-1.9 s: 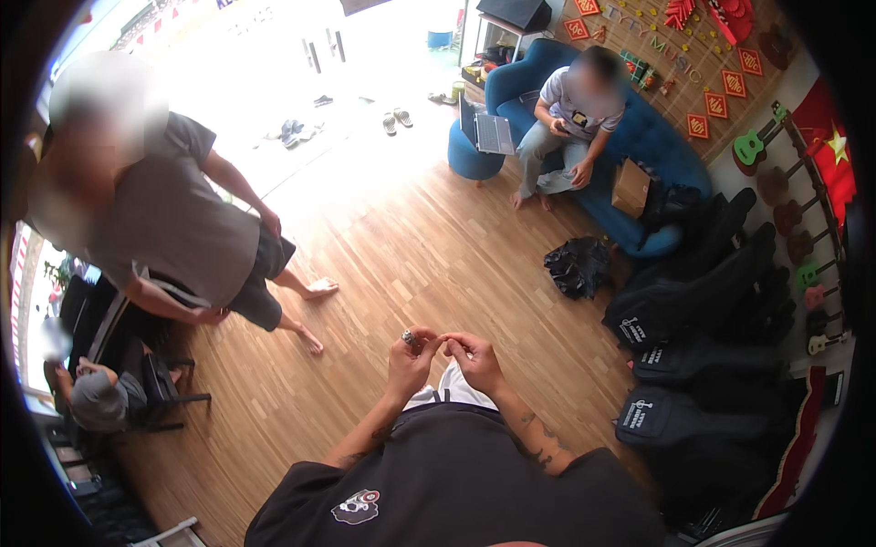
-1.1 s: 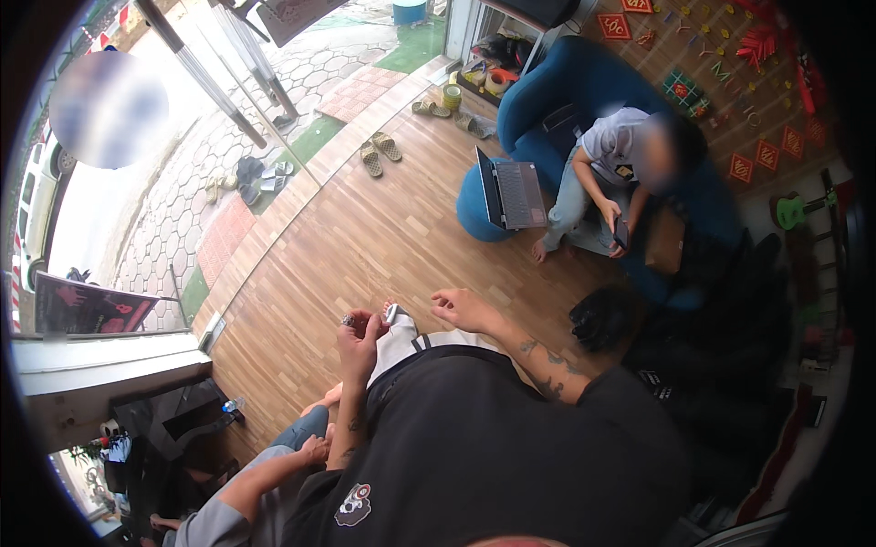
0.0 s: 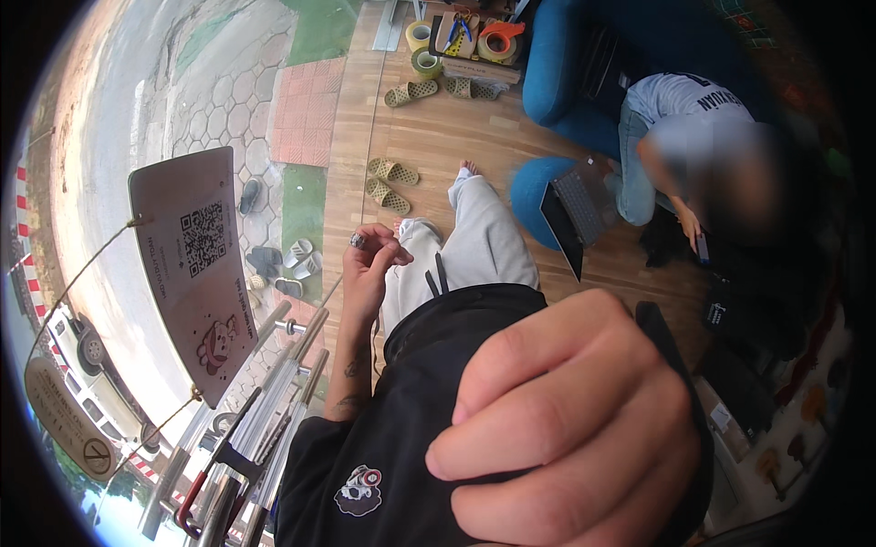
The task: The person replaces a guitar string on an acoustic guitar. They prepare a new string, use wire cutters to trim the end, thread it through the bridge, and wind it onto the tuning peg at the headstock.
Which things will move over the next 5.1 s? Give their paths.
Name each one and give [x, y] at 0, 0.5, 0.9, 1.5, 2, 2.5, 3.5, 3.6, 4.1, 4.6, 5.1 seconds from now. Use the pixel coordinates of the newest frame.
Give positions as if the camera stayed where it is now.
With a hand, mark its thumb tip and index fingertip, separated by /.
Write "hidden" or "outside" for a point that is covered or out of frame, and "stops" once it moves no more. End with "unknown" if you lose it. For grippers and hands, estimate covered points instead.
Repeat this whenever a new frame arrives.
blue-handled wire cutters: [460, 30] [460, 30] [460, 30] [451, 35] [455, 33] [453, 41] [379, 526] [386, 527] [498, 531] [574, 516] [634, 512]
bronze guitar string: [407, 254] hidden hidden hidden hidden hidden hidden hidden [515, 506] [576, 508] [629, 510]
left hand: [392, 243]/[390, 236] [406, 141]/[403, 138] [417, 156]/[414, 152] [404, 160]/[402, 157] [414, 148]/[412, 145] [413, 139]/[411, 137] [435, 432]/[428, 431] [443, 440]/[436, 439] [519, 506]/[518, 506] [585, 514]/[585, 513] [634, 510]/[635, 509]
right hand: [520, 543]/outside [397, 13]/[387, 17] [453, 34]/[451, 31] [461, 43]/[458, 29] [462, 39]/[465, 34] [452, 60]/[447, 54] [354, 517]/[390, 504] [365, 520]/[398, 505] [497, 524]/[503, 514] [574, 504]/[579, 504] [629, 507]/[629, 505]

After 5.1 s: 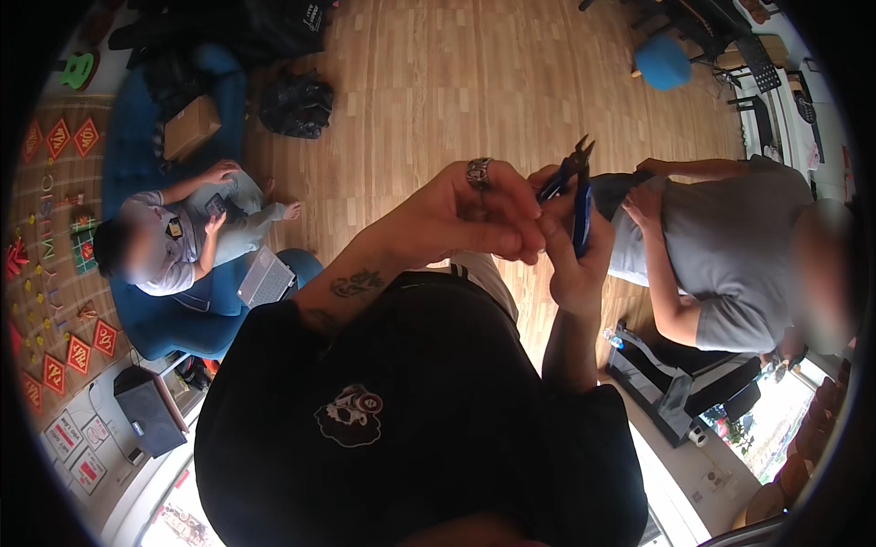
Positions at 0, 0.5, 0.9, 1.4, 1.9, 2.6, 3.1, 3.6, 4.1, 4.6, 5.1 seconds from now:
blue-handled wire cutters: [574, 183] [674, 21] [715, 6] [761, 34] [769, 29] hidden hidden hidden hidden hidden hidden
bronze guitar string: [537, 235] [667, 45] [708, 5] [751, 24] [763, 25] hidden hidden hidden hidden hidden hidden
left hand: [516, 235]/[527, 215] [652, 28]/[651, 19] outside [752, 20]/[751, 21] [758, 15]/[759, 19] unknown
right hand: [538, 223]/[534, 216] [664, 39]/[660, 37] [707, 7]/[705, 9] [751, 26]/[750, 27] [763, 26]/[761, 25] unknown

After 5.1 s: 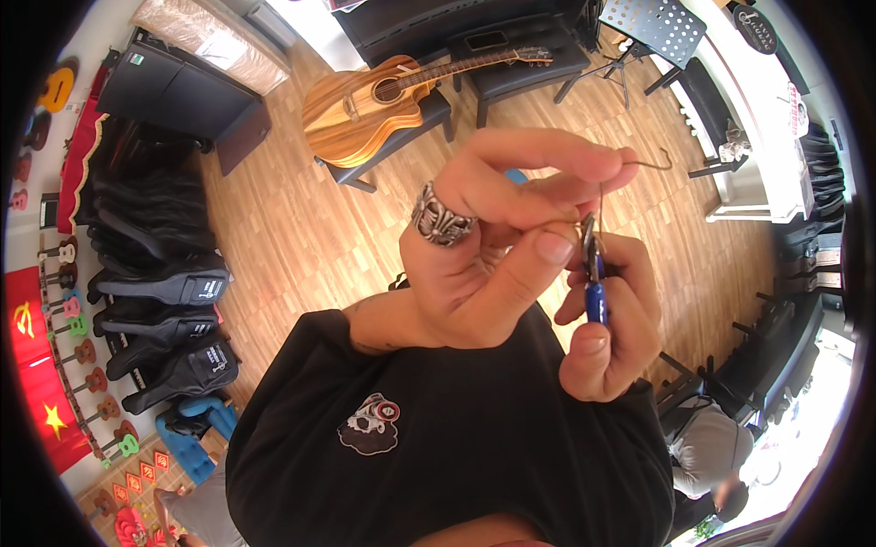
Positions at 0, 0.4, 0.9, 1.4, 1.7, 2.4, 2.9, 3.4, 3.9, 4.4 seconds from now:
blue-handled wire cutters: [593, 268] [596, 282] [593, 295] [589, 318] [601, 298] [665, 268] [674, 247] [618, 231] [599, 257] [601, 273]
bronze guitar string: [601, 196] [605, 220] [599, 238] [558, 310] [560, 225] [649, 213] [660, 196] [581, 178] [555, 207] [555, 219]
left hand: [555, 253]/[551, 197] [561, 274]/[559, 224] [554, 293]/[558, 248] [542, 336]/[529, 296] [562, 309]/[546, 273] [646, 261]/[649, 254] [659, 241]/[659, 229] [598, 230]/[586, 213] [574, 263]/[553, 246] [577, 271]/[552, 254]
right hand: [564, 339]/[565, 295] [556, 342]/[570, 288] [546, 352]/[572, 304] [541, 377]/[579, 321] [565, 350]/[587, 297] [677, 311]/[632, 277] [695, 281]/[656, 234] [657, 271]/[594, 200] [601, 297]/[585, 227] [591, 310]/[587, 227]

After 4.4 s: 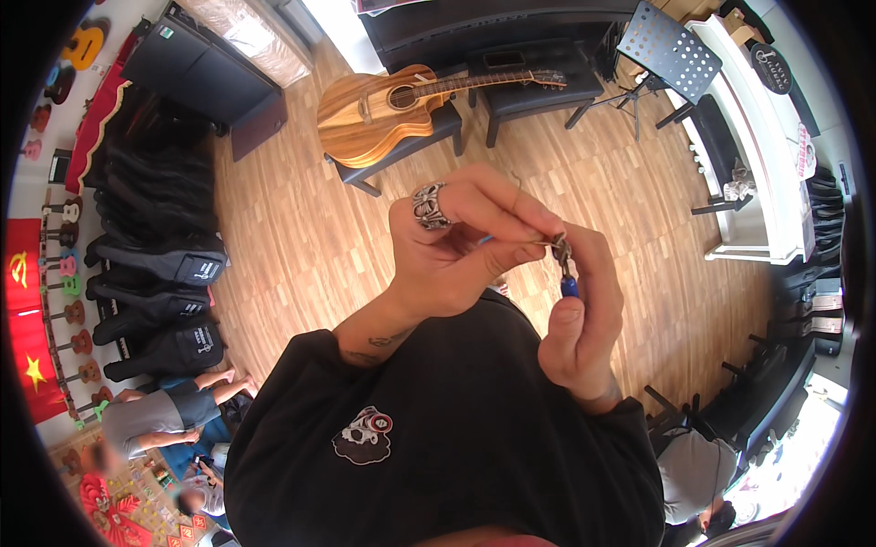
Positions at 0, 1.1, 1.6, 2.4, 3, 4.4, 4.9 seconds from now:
blue-handled wire cutters: [565, 267] [548, 274] [544, 264] [572, 253] [561, 249] [582, 176] [441, 66]
bronze guitar string: [520, 209] [501, 242] [499, 231] [534, 214] [526, 211] [529, 148] [385, 73]
left hand: [539, 261]/[515, 242] [524, 260]/[502, 248] [519, 246]/[500, 234] [556, 245]/[539, 227] [539, 227]/[529, 213] [524, 174]/[526, 170] [380, 82]/[387, 80]
right hand: [551, 300]/[556, 224] [516, 298]/[548, 230] [518, 288]/[545, 222] [572, 284]/[551, 228] [533, 274]/[550, 224] [556, 191]/[538, 140] [422, 87]/[427, 76]

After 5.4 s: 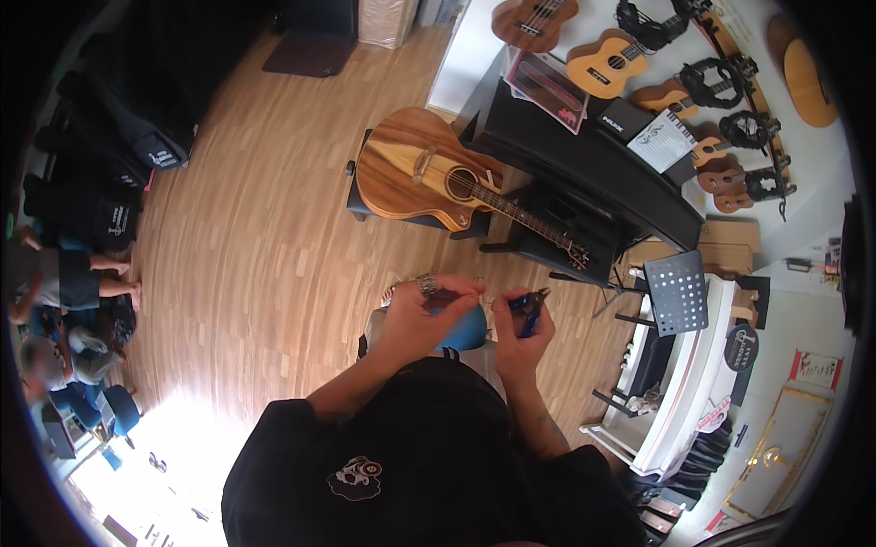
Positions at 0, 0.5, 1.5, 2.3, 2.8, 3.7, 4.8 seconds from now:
blue-handled wire cutters: [528, 309] [615, 294] [589, 240] [591, 241] [591, 241] [591, 241] hidden
bronze guitar string: [485, 293] hidden hidden hidden hidden [497, 265] [512, 265]
round blue stool: [458, 323] [458, 323] [458, 323] [447, 311] [437, 329] hidden hidden
left hand: [470, 300]/[472, 294] [500, 258]/[501, 251] [571, 277]/[560, 272] [455, 249]/[452, 247] [411, 298]/[395, 309] [503, 265]/[509, 254] [495, 264]/[494, 263]
right hand: [499, 303]/[505, 298] [603, 291]/[604, 287] [586, 238]/[592, 236] [457, 312]/[450, 291] [474, 313]/[462, 331] [499, 285]/[496, 272] [611, 279]/[606, 277]

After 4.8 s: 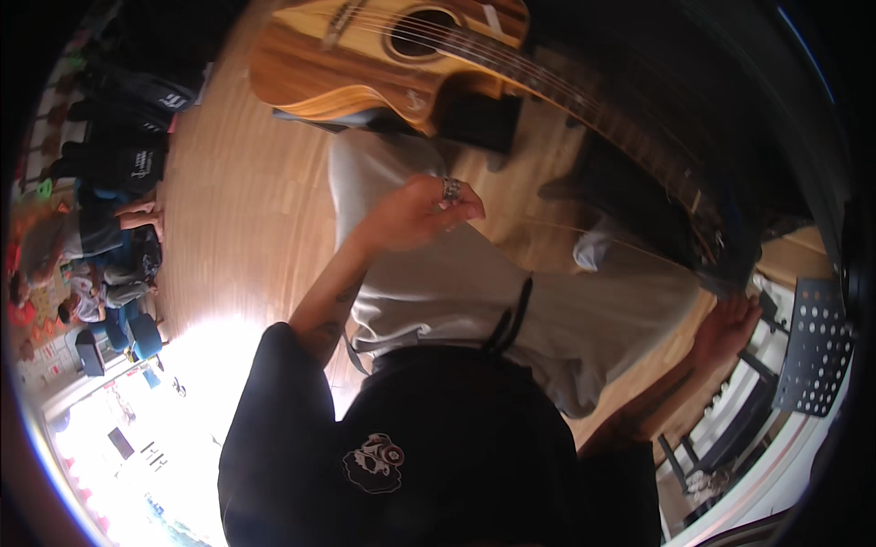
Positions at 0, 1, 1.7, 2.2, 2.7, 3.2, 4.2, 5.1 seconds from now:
bronze guitar string: [527, 223] [364, 0] outside outside outside [375, 1] outside [519, 63]
left hand: [474, 211]/[476, 210] [347, 8]/[351, 4] outside outside outside outside [351, 1]/outside [345, 8]/[343, 6]
right hand: [759, 309]/[751, 304] [804, 344]/[804, 320] [781, 262]/[766, 248] [780, 269]/[766, 253] [784, 275]/[773, 254] [785, 275]/[774, 253] [781, 266]/[771, 251] [753, 216]/[738, 197]

